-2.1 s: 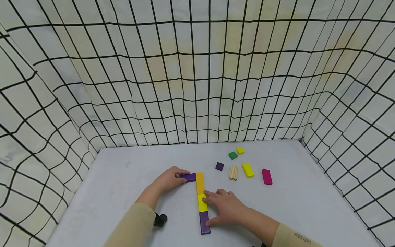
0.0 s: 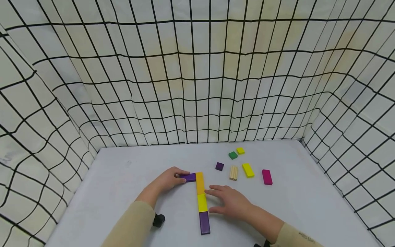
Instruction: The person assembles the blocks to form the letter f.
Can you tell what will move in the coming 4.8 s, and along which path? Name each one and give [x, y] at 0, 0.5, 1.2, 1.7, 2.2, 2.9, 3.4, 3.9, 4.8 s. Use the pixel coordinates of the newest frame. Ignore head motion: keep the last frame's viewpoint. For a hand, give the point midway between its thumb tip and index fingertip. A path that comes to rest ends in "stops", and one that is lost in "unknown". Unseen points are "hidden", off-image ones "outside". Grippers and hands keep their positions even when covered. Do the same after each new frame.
natural wood rectangular block: [234, 173] [234, 173] [234, 173] [234, 173] [234, 174] [234, 173] [232, 171] [224, 172] [211, 175]
right hand: [198, 200] [216, 183] [227, 173] [226, 174] [227, 173] [227, 174] [226, 171] [218, 172] [205, 176]

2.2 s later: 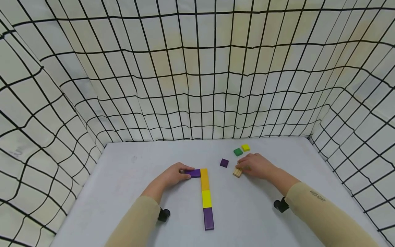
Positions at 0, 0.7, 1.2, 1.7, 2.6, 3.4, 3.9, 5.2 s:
natural wood rectangular block: [239, 171] [238, 170] [236, 168] [229, 169] [215, 172] stops
right hand: [231, 170] [232, 171] [231, 168] [223, 169] [209, 173] [208, 173] [208, 171] [243, 165]

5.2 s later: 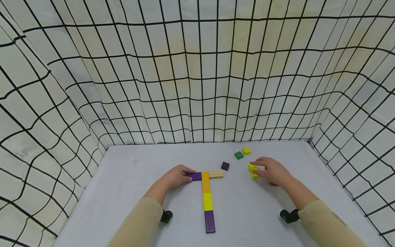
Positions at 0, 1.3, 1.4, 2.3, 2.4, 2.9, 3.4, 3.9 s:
yellow rectangular block: [254, 171] [254, 170] [254, 170] [253, 170] [252, 170] [244, 165] [225, 159] [210, 160]
right hand: [244, 168] [244, 169] [244, 169] [243, 165] [243, 164] [236, 159] [217, 154] [202, 155]

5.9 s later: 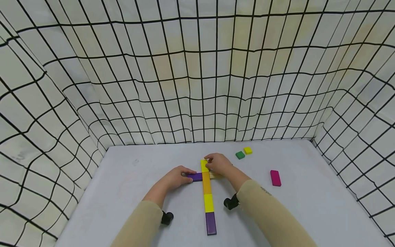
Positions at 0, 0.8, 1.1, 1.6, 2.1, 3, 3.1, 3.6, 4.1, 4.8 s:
right hand: [197, 162] [196, 164] [197, 162] [203, 158] [221, 159] [263, 166] [265, 167] [265, 173] [267, 175] [268, 176]

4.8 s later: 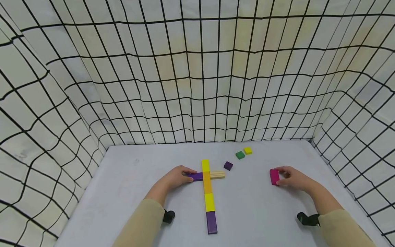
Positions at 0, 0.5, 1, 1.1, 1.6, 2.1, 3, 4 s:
magenta rectangular block: [275, 177] [275, 176] [275, 175] [275, 175] [268, 164] [249, 151] [218, 157] [217, 161]
right hand: [268, 176] [267, 173] [269, 170] [268, 169] [262, 158] [245, 146] [211, 152] [210, 156]

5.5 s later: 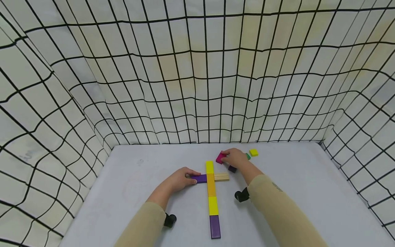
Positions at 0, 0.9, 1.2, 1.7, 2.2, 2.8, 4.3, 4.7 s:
magenta rectangular block: [220, 158] [212, 155] stops
right hand: [215, 156] [207, 154] [205, 154] [204, 155] [204, 155] [204, 156] [218, 156] [224, 160]

